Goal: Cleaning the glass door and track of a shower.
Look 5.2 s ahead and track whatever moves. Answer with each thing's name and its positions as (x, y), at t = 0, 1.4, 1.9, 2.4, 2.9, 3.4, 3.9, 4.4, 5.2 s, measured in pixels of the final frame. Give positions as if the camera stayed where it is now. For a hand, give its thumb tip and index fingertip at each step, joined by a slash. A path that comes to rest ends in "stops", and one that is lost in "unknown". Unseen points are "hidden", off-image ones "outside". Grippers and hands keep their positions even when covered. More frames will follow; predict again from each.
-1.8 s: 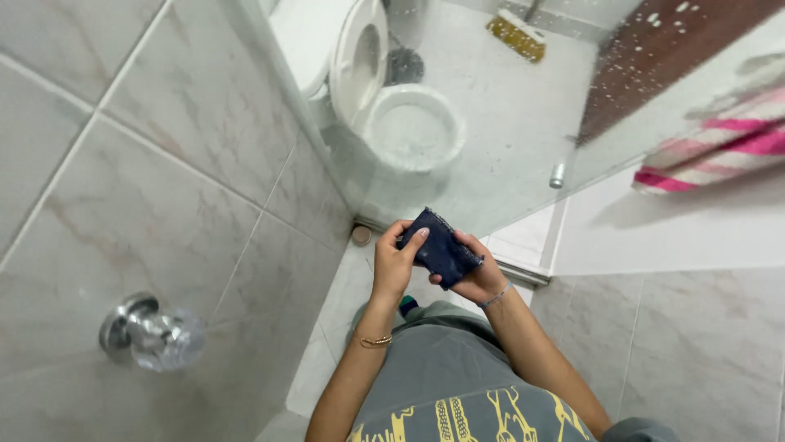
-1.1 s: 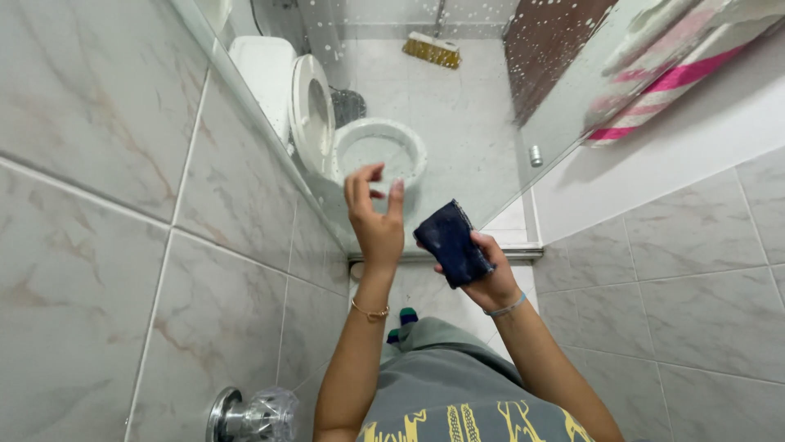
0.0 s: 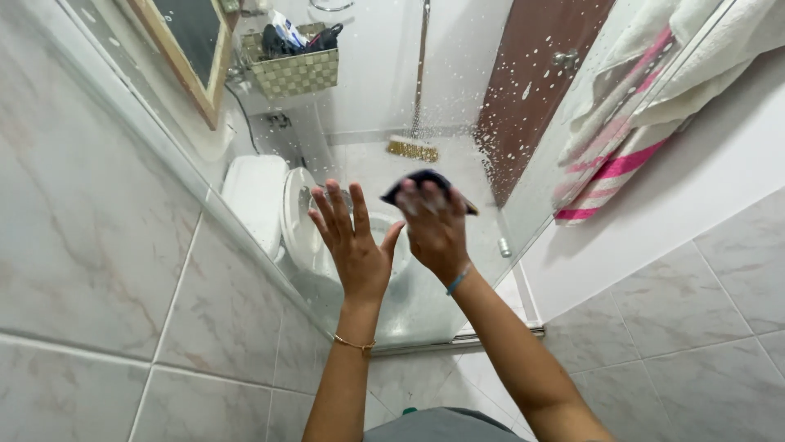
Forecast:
dark blue sponge: (427, 194) (531, 139) (498, 154) (382, 134) (303, 129) (253, 109) (210, 74) (191, 97) (267, 173)
left hand: (404, 221)/(353, 184) (446, 203)/(411, 138) (421, 188)/(339, 122) (388, 171)/(285, 96) (295, 165)/(170, 78) (196, 192)/(164, 126) (180, 222)/(165, 165) (177, 221)/(148, 159) (218, 230)/(176, 161)
right hand: (413, 211)/(394, 192) (495, 165)/(517, 119) (472, 175)/(474, 139) (383, 166)/(350, 141) (318, 157)/(270, 133) (287, 143)/(224, 103) (243, 119)/(175, 69) (214, 146)/(149, 104) (270, 212)/(250, 172)

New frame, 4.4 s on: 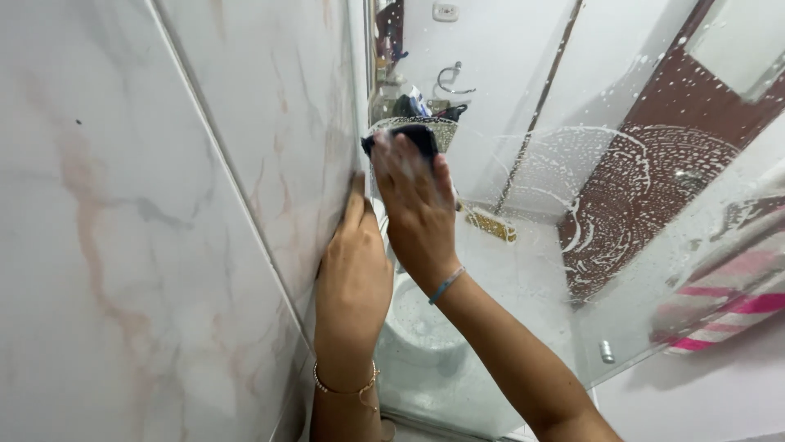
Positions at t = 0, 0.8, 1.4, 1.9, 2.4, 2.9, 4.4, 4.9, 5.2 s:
dark blue sponge: (401, 150) (415, 218) (419, 257) (504, 262) (548, 290) (549, 320) (610, 297) (747, 272) (631, 316)
left hand: (366, 240)/(360, 188) (380, 255)/(373, 193) (392, 312)/(388, 268) (430, 318)/(408, 275) (456, 312)/(431, 271) (488, 325)/(472, 280) (556, 323)/(560, 281) (576, 319)/(580, 274) (575, 315)/(580, 271)
right hand: (399, 188)/(374, 149) (404, 251)/(404, 213) (410, 281)/(404, 250) (477, 277)/(488, 250) (522, 303)/(535, 279) (529, 329)/(535, 307) (570, 306)/(596, 284) (690, 278)/(752, 258) (592, 318)/(622, 300)

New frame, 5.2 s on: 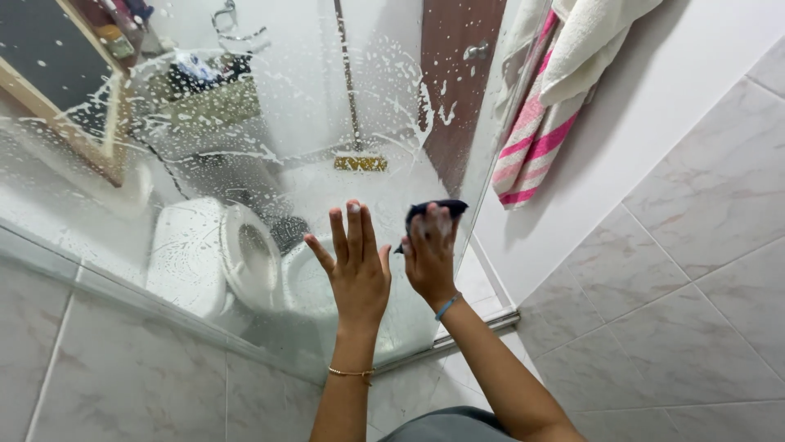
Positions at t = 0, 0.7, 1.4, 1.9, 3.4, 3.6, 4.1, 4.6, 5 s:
dark blue sponge: (433, 221) (469, 165) (501, 69) (471, 87) outside outside outside hidden hidden
left hand: (389, 245)/(360, 206) (385, 241)/(370, 205) (390, 207)/(353, 159) (394, 166)/(344, 84) (401, 69)/outside (409, 24)/outside outside outside outside
right hand: (407, 238)/(417, 212) (433, 186)/(449, 150) (478, 105)/(483, 49) (455, 125)/(445, 73) outside outside outside unknown

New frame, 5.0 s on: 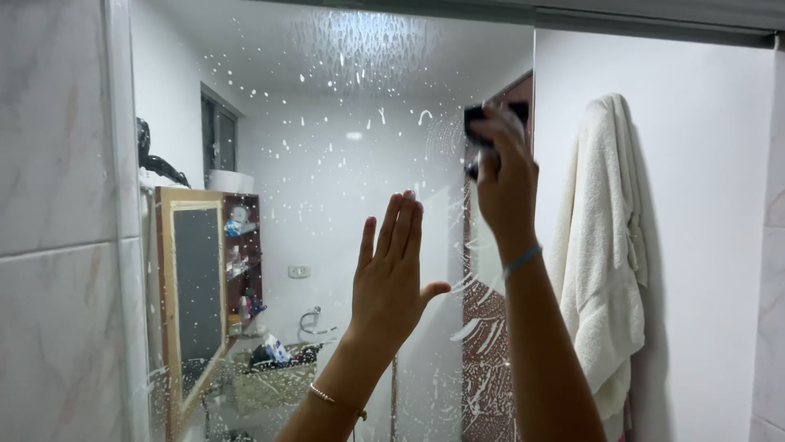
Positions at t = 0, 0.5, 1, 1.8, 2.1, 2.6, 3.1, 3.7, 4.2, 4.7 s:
dark blue sponge: (495, 130) (481, 141) (442, 77) (477, 73) (457, 10) (414, 70) outside (250, 3) (140, 49) (141, 51)
left hand: (452, 287)/(412, 203) (452, 262)/(408, 175) (449, 221)/(400, 134) (435, 194)/(390, 113) (424, 201)/(377, 125) (371, 210)/(303, 132) (280, 191)/(201, 119) (228, 198)/(118, 142) (214, 207)/(103, 137) (208, 209)/(104, 135)
right hand: (491, 153)/(476, 125) (467, 158)/(462, 162) (444, 108)/(426, 90) (467, 92)/(459, 83) (449, 34)/(430, 4) (403, 85)/(396, 89) (293, 42)/outside (247, 36)/(222, 12) (146, 67)/(130, 78) (152, 72)/(125, 77)

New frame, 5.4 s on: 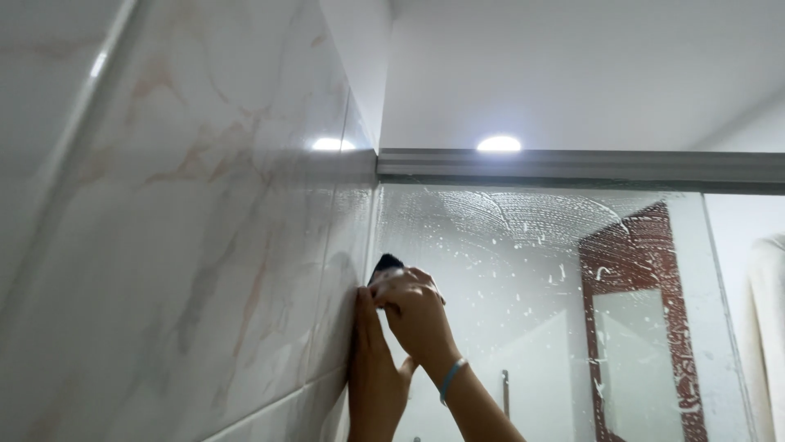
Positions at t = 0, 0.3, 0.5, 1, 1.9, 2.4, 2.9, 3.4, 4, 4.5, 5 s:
dark blue sponge: (389, 276) (420, 231) (389, 285) (452, 243) (527, 308) (533, 315) (537, 328) (531, 326) (580, 357) (558, 319) (688, 354)
left hand: (423, 351)/(365, 289) (425, 358)/(360, 295) (401, 371)/(359, 310) (431, 374)/(398, 324) (486, 401)/(456, 346) (486, 402)/(456, 347) (517, 410)/(500, 358) (519, 420)/(497, 367) (521, 428)/(503, 376) outside/(515, 391) outside/(514, 400)
right hand: (392, 298)/(380, 298) (421, 255)/(401, 243) (402, 317)/(374, 300) (456, 272)/(430, 243) (529, 328)/(503, 315) (538, 333)/(511, 314) (535, 351)/(512, 330) (532, 349)/(507, 326) (579, 383)/(554, 356) (557, 344)/(532, 316) (673, 370)/(654, 333)

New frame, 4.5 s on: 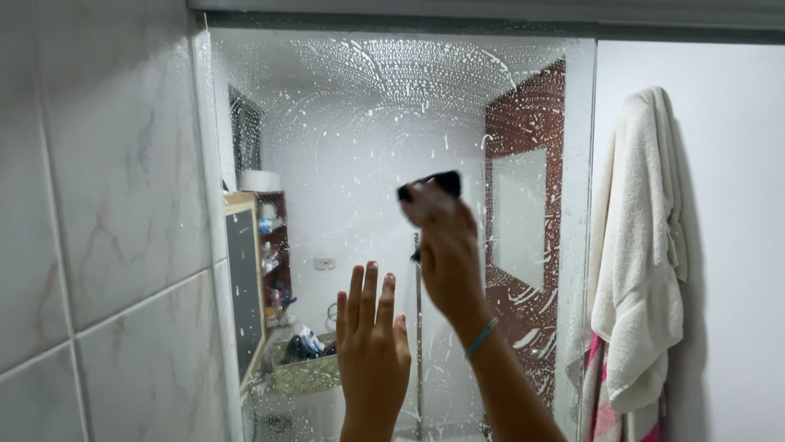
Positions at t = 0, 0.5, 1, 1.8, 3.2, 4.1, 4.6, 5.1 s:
dark blue sponge: (430, 199) (545, 219) (515, 274) (577, 207) (366, 257) (534, 277) (354, 256) (457, 258)
left hand: (398, 318)/(388, 275) (394, 327)/(388, 283) (455, 330)/(447, 286) (503, 331)/(500, 285) (358, 353)/(334, 308) (389, 359)/(354, 310) (336, 367)/(295, 321) (350, 367)/(312, 322)
right hand: (429, 224)/(404, 198) (531, 235)/(520, 203) (509, 298)/(488, 269) (560, 221)/(570, 183) (365, 297)/(337, 258) (506, 298)/(510, 261) (348, 286)/(321, 254) (445, 281)/(426, 251)

